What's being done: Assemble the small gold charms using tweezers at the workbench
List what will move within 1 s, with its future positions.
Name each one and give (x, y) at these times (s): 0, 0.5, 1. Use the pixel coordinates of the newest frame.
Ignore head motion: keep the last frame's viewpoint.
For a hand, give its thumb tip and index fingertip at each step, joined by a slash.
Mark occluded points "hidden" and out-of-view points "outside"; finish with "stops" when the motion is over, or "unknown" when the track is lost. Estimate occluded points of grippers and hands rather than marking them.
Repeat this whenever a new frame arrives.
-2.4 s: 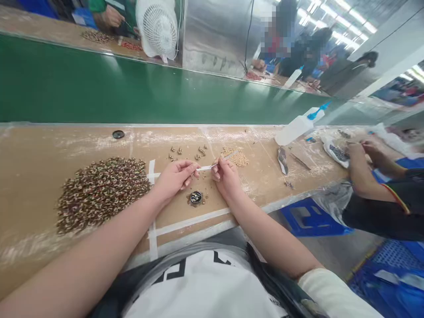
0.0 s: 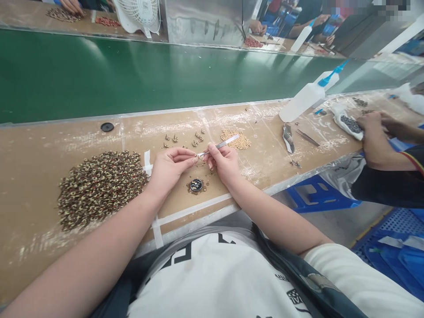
right hand: (210, 143)/(204, 154) (213, 141)/(205, 152) (205, 150)/(198, 160)

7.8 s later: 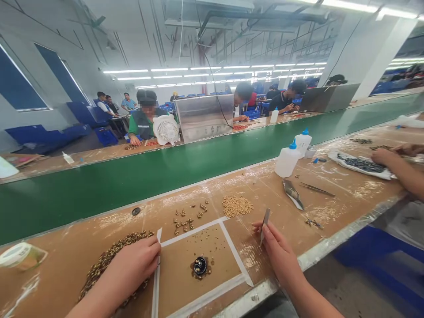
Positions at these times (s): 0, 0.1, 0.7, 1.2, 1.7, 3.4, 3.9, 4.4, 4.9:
metal tweezers: (264, 226) (263, 227) (250, 221) (242, 220) (246, 221) (223, 213) (204, 211) (199, 212) (203, 207)
small gold charm: hidden hidden (155, 239) (164, 232) (173, 226) hidden hidden hidden hidden
left hand: (153, 254)/(153, 263) (154, 254)/(152, 262) (154, 234)/(154, 239) (162, 243)/(159, 248) (166, 226)/(171, 220) (181, 219)/(184, 228) (189, 224)/(190, 233) (184, 221)/(191, 227) (185, 212)/(186, 225)
right hand: (262, 225)/(254, 228) (262, 225)/(252, 227) (236, 216)/(236, 217) (236, 218)/(235, 219) (237, 218)/(238, 220) (221, 214)/(221, 211) (203, 208)/(205, 209) (195, 210)/(200, 215) (197, 208)/(197, 211)

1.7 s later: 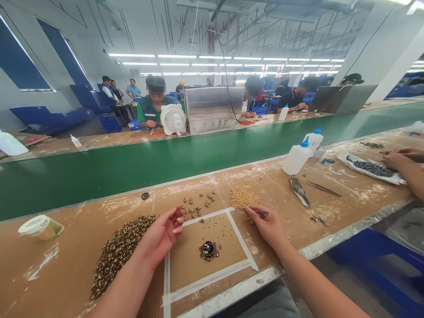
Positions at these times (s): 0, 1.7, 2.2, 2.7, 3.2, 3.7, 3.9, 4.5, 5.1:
metal tweezers: (254, 211) (232, 202) (214, 199) (209, 199) (214, 195) (217, 196) (218, 197) (221, 195) (222, 194)
small gold charm: (183, 210) hidden hidden hidden hidden (202, 202) stops
left hand: (177, 210)/(182, 205) (193, 204)/(194, 214) (202, 208)/(202, 218) (194, 206)/(198, 213) (195, 198)/(194, 211) (197, 198)/(197, 213) (196, 199)/(198, 214) (202, 195)/(199, 214) (202, 197)/(202, 213)
right hand: (246, 208)/(245, 210) (232, 202)/(229, 200) (215, 195)/(214, 197) (206, 197)/(208, 203) (209, 195)/(206, 198) (206, 199)/(205, 200) (208, 198)/(205, 201) (212, 198)/(209, 201) (213, 196)/(211, 199)

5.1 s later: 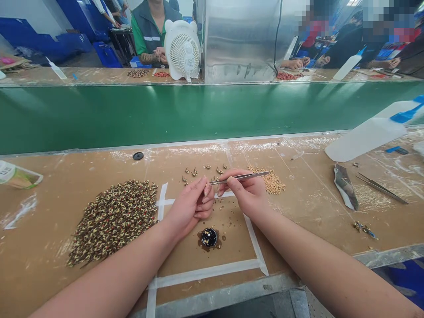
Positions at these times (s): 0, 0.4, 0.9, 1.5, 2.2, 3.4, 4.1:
metal tweezers: (241, 178) (242, 178) (244, 175) (245, 189) (245, 188) (218, 208) (218, 214)
left hand: (209, 176)/(204, 195) (212, 177)/(207, 193) (212, 176)/(209, 192) (213, 179)/(209, 190) (214, 179)/(209, 188) (198, 168)/(205, 167) (197, 170)/(203, 163)
right hand: (226, 179)/(221, 181) (228, 177)/(222, 181) (232, 174)/(224, 181) (225, 189)/(218, 188) (223, 186)/(216, 188) (206, 229)/(215, 230) (205, 235)/(215, 238)

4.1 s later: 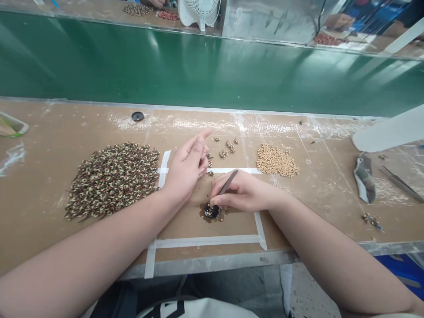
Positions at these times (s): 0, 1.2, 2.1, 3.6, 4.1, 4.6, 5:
metal tweezers: (225, 187) (242, 169) (266, 140) (261, 141) (267, 142) (271, 142) (273, 142)
left hand: (205, 135)/(213, 130) (219, 147)/(215, 147) (226, 157)/(224, 148) (228, 158)/(218, 146) (230, 159)/(216, 146) (230, 160)/(215, 146) (233, 160)/(221, 147)
right hand: (209, 207)/(218, 210) (221, 179)/(226, 189) (249, 134)/(243, 149) (244, 137)/(238, 152) (249, 135)/(241, 152) (252, 136)/(243, 152) (253, 136)/(243, 152)

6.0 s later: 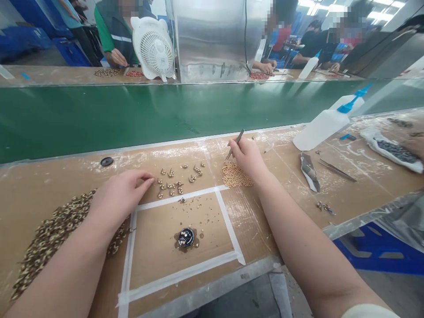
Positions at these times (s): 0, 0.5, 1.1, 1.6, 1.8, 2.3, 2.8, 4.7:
metal tweezers: (235, 146) (230, 148) (230, 149) (221, 160) (210, 173) (209, 166) (208, 170) (196, 181)
small gold charm: hidden (180, 184) (191, 188) (190, 182) (191, 186) (183, 178) (183, 180) hidden
left hand: (153, 179)/(153, 183) (180, 181)/(179, 189) (189, 187)/(190, 198) (192, 181)/(196, 192) (193, 183)/(194, 197) (184, 176)/(185, 186) (185, 176)/(186, 187) (144, 178)/(138, 183)
right hand: (231, 141)/(231, 149) (224, 144)/(224, 151) (225, 145)/(228, 153) (214, 155)/(208, 165) (201, 174)/(198, 182) (200, 166)/(197, 169) (197, 171)/(196, 174) (190, 180)/(190, 188)

